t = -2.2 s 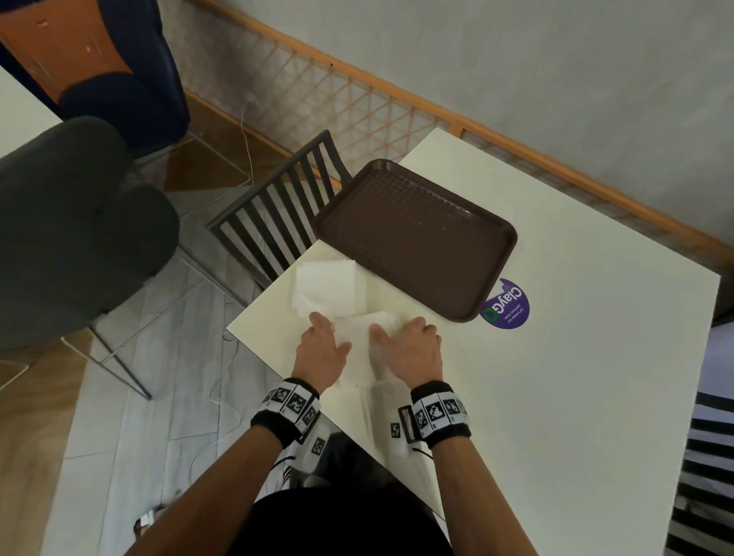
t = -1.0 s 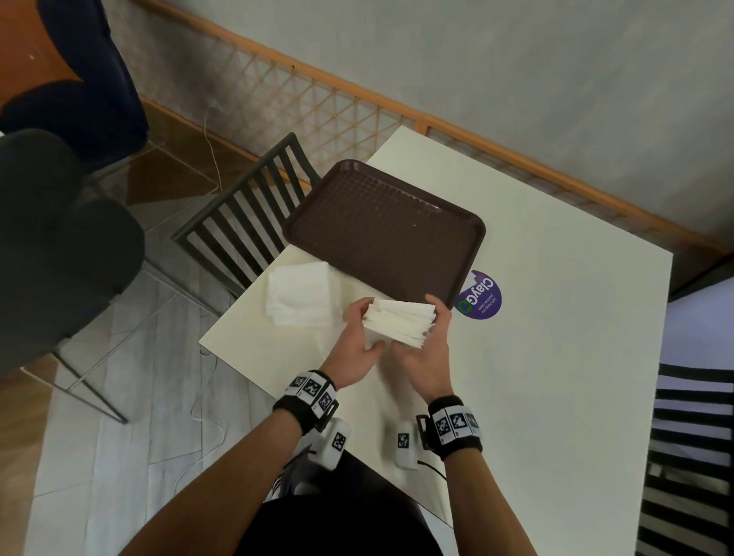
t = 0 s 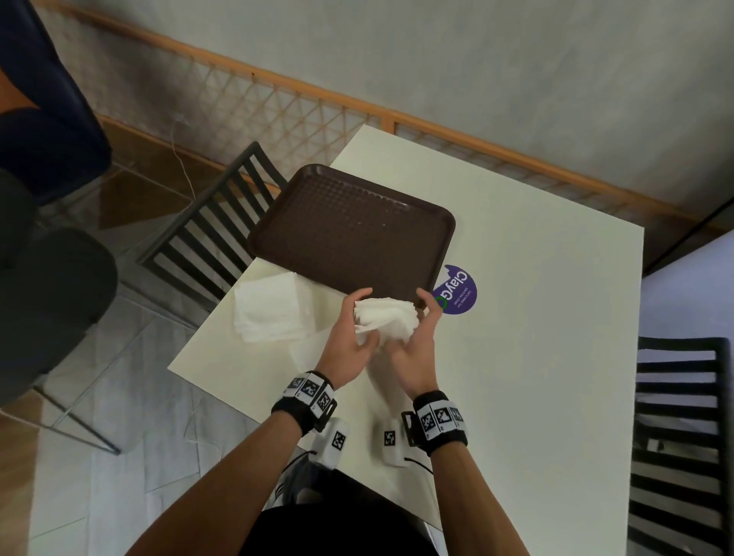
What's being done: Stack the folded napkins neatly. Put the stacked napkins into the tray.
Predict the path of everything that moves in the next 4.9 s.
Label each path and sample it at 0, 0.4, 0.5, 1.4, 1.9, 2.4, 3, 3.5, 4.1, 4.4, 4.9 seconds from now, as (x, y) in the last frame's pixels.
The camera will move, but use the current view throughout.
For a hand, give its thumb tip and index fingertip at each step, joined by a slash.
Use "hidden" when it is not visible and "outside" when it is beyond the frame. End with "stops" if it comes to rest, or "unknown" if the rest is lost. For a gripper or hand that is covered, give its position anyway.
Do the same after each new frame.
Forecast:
stack of white folded napkins: (385, 319) (385, 320) (385, 324) (401, 324) (394, 327) (395, 299) (384, 311) (377, 312) (381, 314) (382, 280) (363, 228)
single white folded napkin: (309, 351) (309, 351) (309, 351) (324, 367) (374, 332) (395, 300) hidden hidden hidden hidden hidden
left hand: (374, 336)/(370, 294) (370, 345)/(371, 296) (371, 345)/(373, 294) (329, 359)/(329, 329) (369, 295)/(368, 290) (385, 299)/(365, 288) (375, 319)/(362, 282) (376, 336)/(372, 283) (378, 317)/(364, 273) (384, 279)/(354, 237) (339, 219)/(334, 204)
right hand: (391, 341)/(420, 294) (389, 349)/(414, 291) (390, 348)/(410, 293) (414, 337)/(415, 321) (402, 323)/(400, 306) (405, 316)/(404, 295) (397, 331)/(396, 293) (378, 339)/(409, 284) (392, 324)/(415, 285) (408, 280)/(426, 258) (379, 229)/(385, 225)

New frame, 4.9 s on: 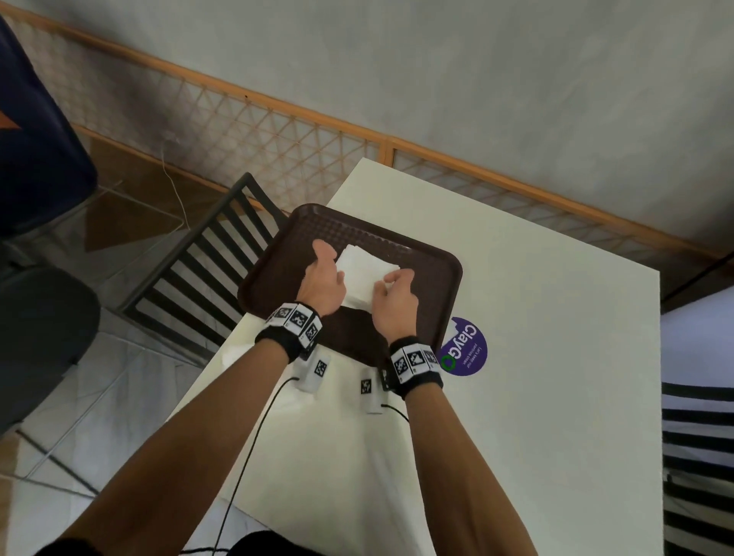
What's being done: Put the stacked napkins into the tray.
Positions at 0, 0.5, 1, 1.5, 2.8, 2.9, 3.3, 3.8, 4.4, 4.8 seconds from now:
stack of white folded napkins: (244, 347) (244, 347) (271, 357) (287, 360) (293, 362) (292, 361) (295, 358) (313, 290) (360, 273) (359, 279)
left hand: (337, 275)/(332, 258) (307, 285)/(307, 273) (254, 385)/(231, 368) (282, 396)/(248, 343) (282, 382)/(277, 337) (287, 387)/(259, 332) (292, 385)/(267, 344) (326, 328)/(320, 282) (340, 261)/(350, 249) (337, 264)/(351, 251)
right hand: (382, 285)/(388, 282) (355, 296)/(360, 293) (268, 378)/(300, 358) (264, 389)/(307, 327) (300, 387)/(291, 344) (300, 383)/(302, 336) (305, 372)/(312, 327) (337, 280)/(345, 257) (377, 265)/(378, 263) (378, 273)/(383, 253)

